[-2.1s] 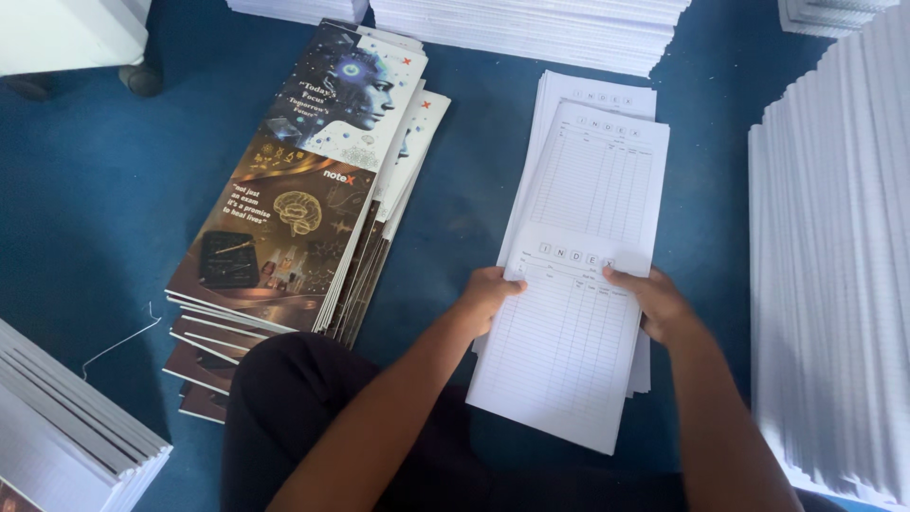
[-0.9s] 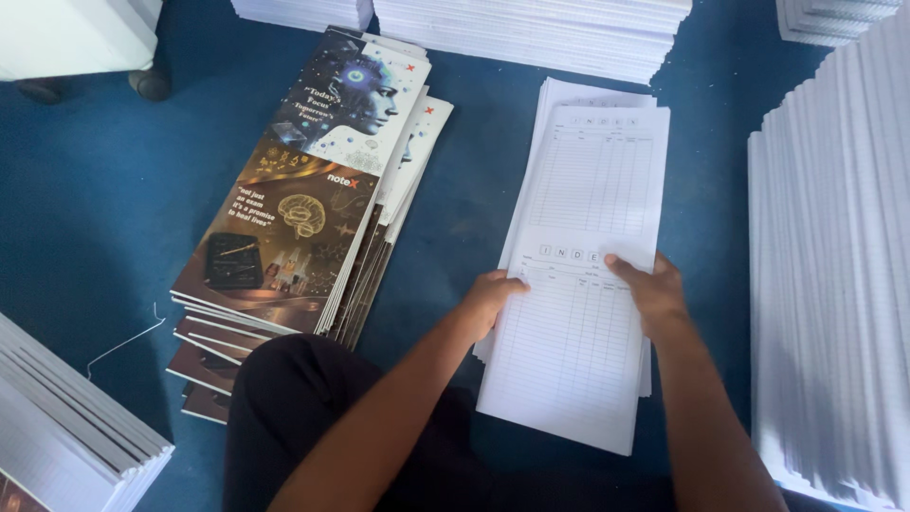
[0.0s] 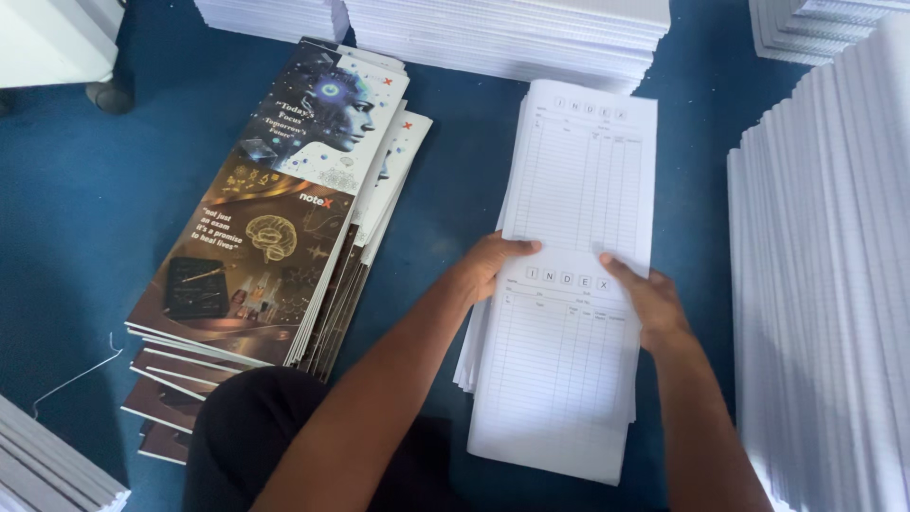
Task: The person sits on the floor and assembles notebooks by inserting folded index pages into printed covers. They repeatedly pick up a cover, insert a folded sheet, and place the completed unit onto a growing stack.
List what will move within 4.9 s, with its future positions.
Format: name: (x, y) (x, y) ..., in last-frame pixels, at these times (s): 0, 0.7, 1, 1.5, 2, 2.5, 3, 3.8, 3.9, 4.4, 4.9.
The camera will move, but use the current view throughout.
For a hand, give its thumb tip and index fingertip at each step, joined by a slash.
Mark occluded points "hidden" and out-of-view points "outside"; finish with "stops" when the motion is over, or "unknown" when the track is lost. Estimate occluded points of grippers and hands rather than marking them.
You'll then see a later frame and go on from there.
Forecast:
index-page booklet: (569, 276) (564, 297) (563, 296) (562, 297) (561, 296) (562, 300) (561, 303) (558, 307) (561, 309) (583, 304) (610, 302)
printed notebook cover: (277, 191) (277, 191) (277, 191) (277, 191) (277, 191) (277, 191) (279, 191) (304, 199) (306, 199) (395, 203) (458, 264)
left hand: (540, 244)/(537, 236) (536, 266)/(528, 264) (537, 276)/(528, 272) (538, 279)/(525, 274) (536, 277)/(526, 273) (514, 270)/(501, 282) (361, 239)/(314, 201) (364, 245)/(347, 239) (363, 240)/(349, 238) (439, 230)/(424, 242) (502, 297)/(485, 303)
right hand: (602, 259)/(621, 273) (595, 275)/(609, 281) (585, 290)/(602, 281) (584, 294)/(601, 282) (592, 289)/(602, 287) (592, 293)/(603, 280) (587, 295)/(601, 285) (584, 298)/(596, 286) (585, 297)/(597, 285) (612, 295)/(623, 283) (643, 296)/(660, 277)

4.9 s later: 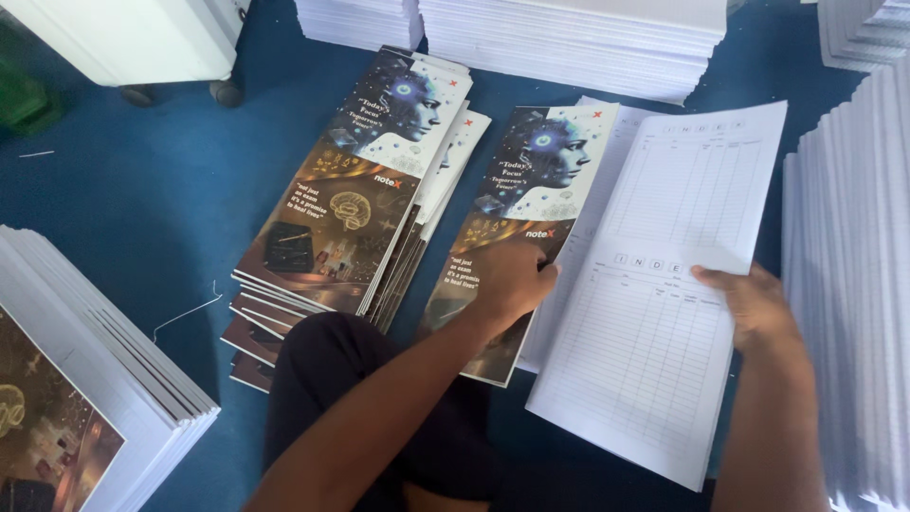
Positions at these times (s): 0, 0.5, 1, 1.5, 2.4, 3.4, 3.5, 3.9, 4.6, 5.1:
index-page booklet: (661, 282) (690, 270) (666, 263) (666, 282) (663, 305) (701, 228) (704, 225) hidden hidden hidden
printed notebook cover: (518, 235) (518, 240) (565, 230) (609, 248) (596, 271) (608, 242) (611, 239) stops
left hand: (557, 268)/(540, 274) (552, 263)/(542, 270) (597, 250)/(583, 263) (655, 295)/(634, 295) (536, 255)/(528, 252) (535, 215)/(549, 214) (537, 213)/(549, 212) (540, 214)/(553, 212) (540, 213)/(553, 209) (545, 219)/(556, 218)
right hand: (695, 275)/(714, 261) (726, 266)/(747, 252) (676, 259)/(688, 249) (653, 258)/(653, 246) (646, 276)/(645, 270) (662, 260)/(664, 239) (666, 261)/(668, 238) (665, 252)/(664, 236) (663, 253)/(663, 244) (670, 264)/(671, 252)

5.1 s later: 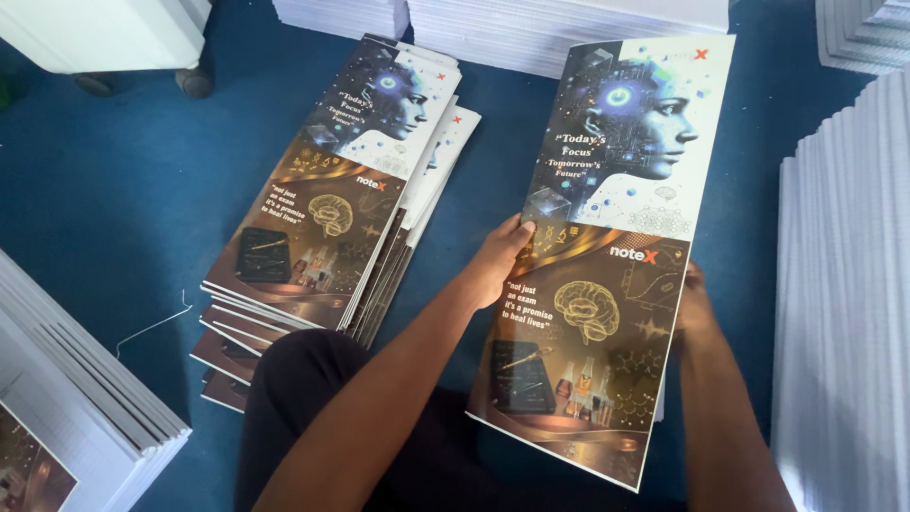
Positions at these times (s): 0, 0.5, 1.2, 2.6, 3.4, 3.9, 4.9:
printed notebook cover: (604, 245) (594, 243) (588, 241) (8, 191) outside outside outside
left hand: (531, 221)/(542, 219) (525, 225)/(534, 218) (525, 232)/(524, 218) outside outside outside outside
right hand: (657, 265)/(658, 253) (647, 268)/(648, 253) (701, 209)/(660, 200) (190, 296)/(200, 280) outside (81, 449)/(95, 420) (68, 450)/(89, 397)

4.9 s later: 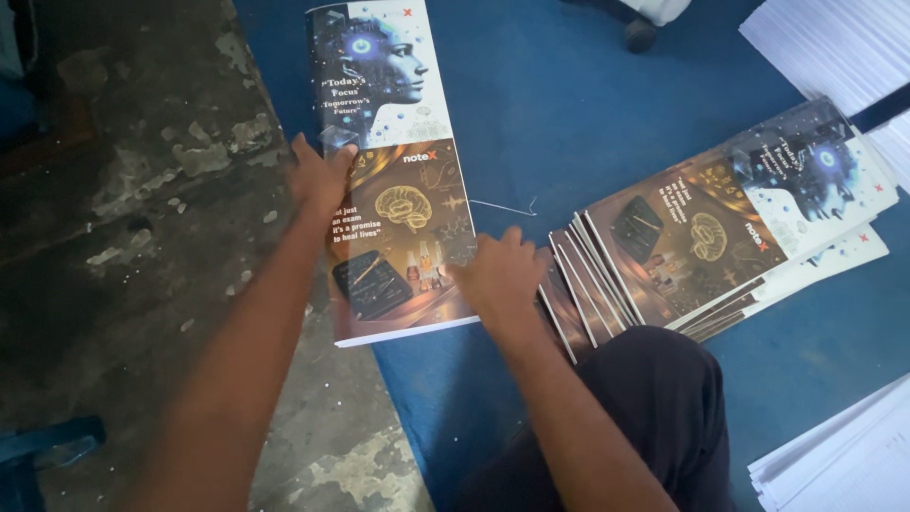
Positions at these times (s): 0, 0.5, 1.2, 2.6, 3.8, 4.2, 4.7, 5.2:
printed notebook cover: (390, 164) (383, 169) (501, 284) stops
folded index sheet: (860, 466) (860, 466) (860, 466) (860, 466) (860, 466) (860, 466) (898, 459) (906, 454)
left hand: (354, 151)/(295, 132) (384, 228)/(364, 191) (372, 339)/(376, 260) (552, 303)/(539, 205) (837, 502)/(895, 473) outside/(834, 493) outside/(817, 488) outside/(835, 491)
right hand: (450, 269)/(478, 243) (435, 297)/(449, 247) (469, 328)/(453, 237) (599, 251)/(642, 205) outside outside outside outside

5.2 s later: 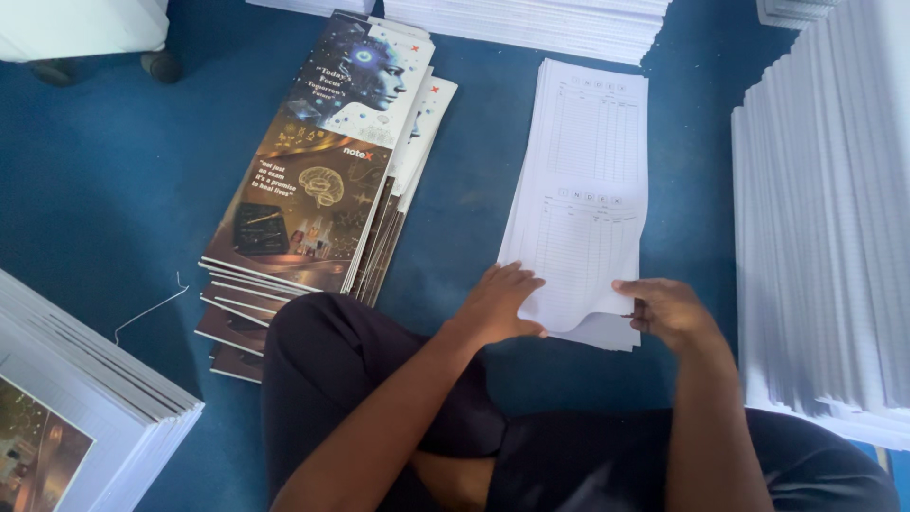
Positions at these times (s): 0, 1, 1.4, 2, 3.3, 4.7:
folded index sheet: (586, 202) (586, 198) (586, 195) (586, 199) (571, 207) (555, 206)
left hand: (545, 336)/(542, 279) (602, 312)/(594, 292) (599, 288)/(592, 286) (575, 276)/(579, 286) (477, 233)/(475, 233) (434, 281)/(431, 272)
right hand: (613, 284)/(621, 293) (607, 262)/(607, 289) (609, 261)/(596, 284) (617, 283)/(630, 289) (638, 277)/(650, 281) (649, 301)/(664, 306)

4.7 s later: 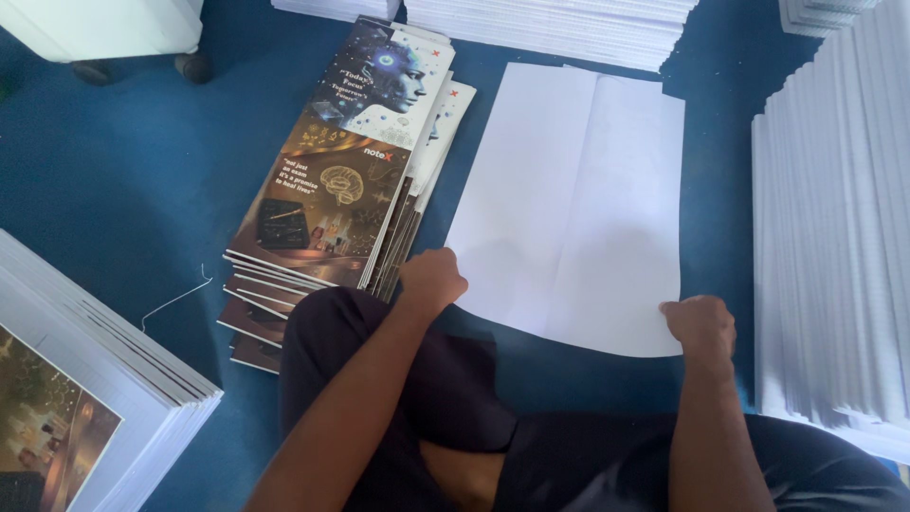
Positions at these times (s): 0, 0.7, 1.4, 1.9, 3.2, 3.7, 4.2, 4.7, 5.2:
folded index sheet: (572, 210) (573, 213) (577, 204) (577, 204) (577, 204) (577, 204) (577, 204) (577, 204) (550, 202)
folded bundle of ruled pages: hidden hidden outside outside outside outside outside (771, 178) (682, 192)
left hand: (450, 282)/(448, 273) (462, 259)/(451, 256) (560, 233)/(535, 241) (625, 238)/(595, 250) (893, 300)/(879, 306) (857, 277)/(831, 276) (792, 271)/(776, 269) (547, 237)/(538, 237) (484, 253)/(445, 224)
right hand: (665, 306)/(680, 312) (669, 296)/(699, 303) (883, 232)/outside outside outside outside outside (804, 182)/(827, 157) (708, 208)/(720, 191)

